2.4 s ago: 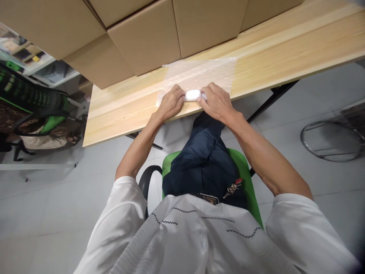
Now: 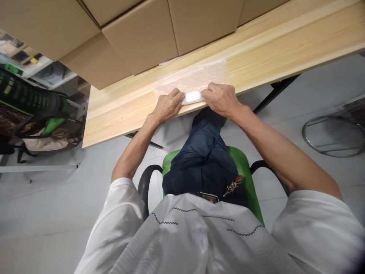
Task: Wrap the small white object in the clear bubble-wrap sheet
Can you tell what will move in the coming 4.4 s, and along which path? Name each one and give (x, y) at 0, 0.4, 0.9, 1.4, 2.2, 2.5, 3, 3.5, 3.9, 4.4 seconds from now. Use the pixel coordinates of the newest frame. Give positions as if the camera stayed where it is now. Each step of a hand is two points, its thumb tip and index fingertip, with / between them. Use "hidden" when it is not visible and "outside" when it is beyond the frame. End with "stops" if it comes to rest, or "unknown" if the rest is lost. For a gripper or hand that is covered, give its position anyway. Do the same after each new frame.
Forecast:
clear bubble-wrap sheet: (192, 82) (190, 84) (192, 84) (192, 82) (192, 82) (193, 82) (193, 83) (192, 88) stops
left hand: (185, 99)/(184, 100) (187, 105)/(182, 104) (187, 106)/(182, 108) (185, 93)/(179, 103) (185, 89)/(182, 94) (184, 92)/(181, 93) (179, 100)/(183, 95) (184, 108)/(183, 102) (186, 109)/(181, 109) (187, 94)/(179, 102)
right hand: (203, 96)/(200, 98) (202, 102)/(202, 100) (203, 99)/(202, 100) (203, 91)/(206, 97) (198, 81)/(200, 85) (199, 85)/(199, 85) (204, 93)/(200, 93) (204, 102)/(200, 100) (202, 106)/(201, 104) (202, 93)/(200, 96)

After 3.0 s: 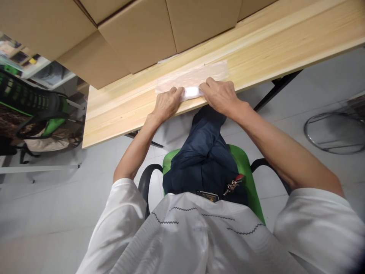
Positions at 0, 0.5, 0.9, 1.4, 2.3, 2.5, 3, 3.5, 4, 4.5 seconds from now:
small white oval object: (192, 91) (191, 98) (191, 100) (191, 94) (192, 94) (193, 93) (193, 95) (194, 97) (193, 92) (192, 91)
clear bubble-wrap sheet: (192, 81) (191, 86) (191, 88) (192, 88) (193, 88) (194, 89) (194, 91) (194, 94) (193, 92) (192, 92)
left hand: (179, 98)/(182, 93) (183, 107)/(182, 100) (185, 107)/(180, 108) (186, 93)/(179, 101) (182, 93)/(179, 91) (183, 96)/(183, 93) (194, 107)/(187, 100) (192, 105)/(183, 105) (186, 91)/(178, 101) (184, 89)/(177, 96)
right hand: (203, 91)/(199, 91) (203, 100)/(199, 98) (201, 104)/(200, 102) (201, 91)/(200, 94) (203, 96)/(199, 89) (203, 97)/(200, 92) (203, 104)/(200, 95) (203, 98)/(202, 100) (203, 89)/(206, 96) (202, 85)/(205, 88)

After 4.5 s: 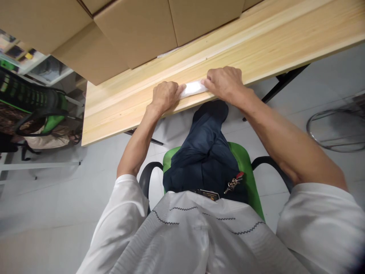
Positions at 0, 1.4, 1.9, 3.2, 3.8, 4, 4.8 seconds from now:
left hand: (185, 85)/(177, 93) (192, 90)/(183, 90) (185, 83)/(179, 89) (189, 89)/(186, 84) (189, 88)/(190, 82) (190, 88)/(190, 85) (183, 93)/(183, 91)
right hand: (204, 80)/(206, 84) (204, 85)/(204, 85) (198, 82)/(205, 80) (203, 87)/(204, 81) (202, 83)/(203, 79) (198, 86)/(200, 79) (202, 95)/(200, 88)

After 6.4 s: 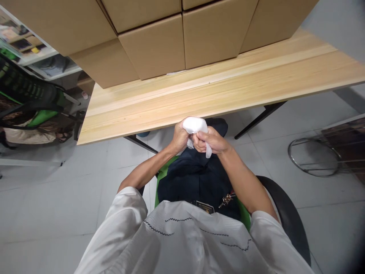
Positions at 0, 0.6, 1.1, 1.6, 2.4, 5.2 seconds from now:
small white oval object: (194, 124) (196, 130) (205, 134) (212, 140) (209, 139) (205, 144)
clear bubble-wrap sheet: (195, 128) (196, 134) (205, 138) (210, 143) (208, 142) (203, 147)
right hand: (196, 132)/(197, 144) (196, 135)/(194, 147) (208, 140)/(203, 153) (208, 149)/(206, 158) (224, 143)/(218, 142) (200, 148)/(201, 135)

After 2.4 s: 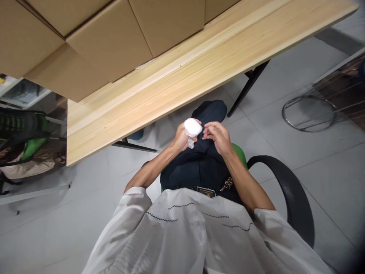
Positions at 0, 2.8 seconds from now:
left hand: (199, 125)/(199, 124) (198, 133)/(193, 134)
right hand: (207, 126)/(204, 127) (188, 138)/(186, 124)

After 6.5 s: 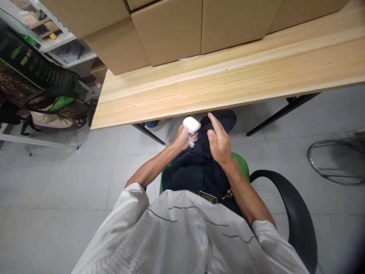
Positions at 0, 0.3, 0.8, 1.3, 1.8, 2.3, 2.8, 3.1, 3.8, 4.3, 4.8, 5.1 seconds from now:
small white oval object: (192, 124) (192, 124) (200, 118) (203, 93) (203, 77) (202, 81) (202, 82) (200, 82) (199, 85) (202, 86) (203, 91) (202, 90)
clear bubble-wrap sheet: (192, 128) (192, 127) (200, 122) (203, 94) (203, 78) (202, 82) (203, 82) (201, 83) (197, 82) (193, 81) (197, 82) (201, 80)
left hand: (198, 125)/(194, 127) (199, 124)/(191, 129) (206, 124)/(204, 124) (200, 99)/(194, 102) (199, 81)/(196, 80) (194, 78)/(193, 81) (202, 86)/(197, 80) (200, 85)/(196, 79) (196, 66)/(193, 65) (204, 90)/(204, 86) (199, 93)/(203, 84) (192, 95)/(199, 86)
right hand: (206, 131)/(203, 114) (200, 131)/(198, 117) (202, 126)/(203, 110) (212, 95)/(212, 100) (209, 76)/(212, 88) (210, 78)/(211, 89) (211, 80)/(210, 90) (211, 80)/(210, 90) (206, 86)/(208, 91) (211, 84)/(210, 91) (217, 82)/(216, 90) (225, 79)/(223, 86)

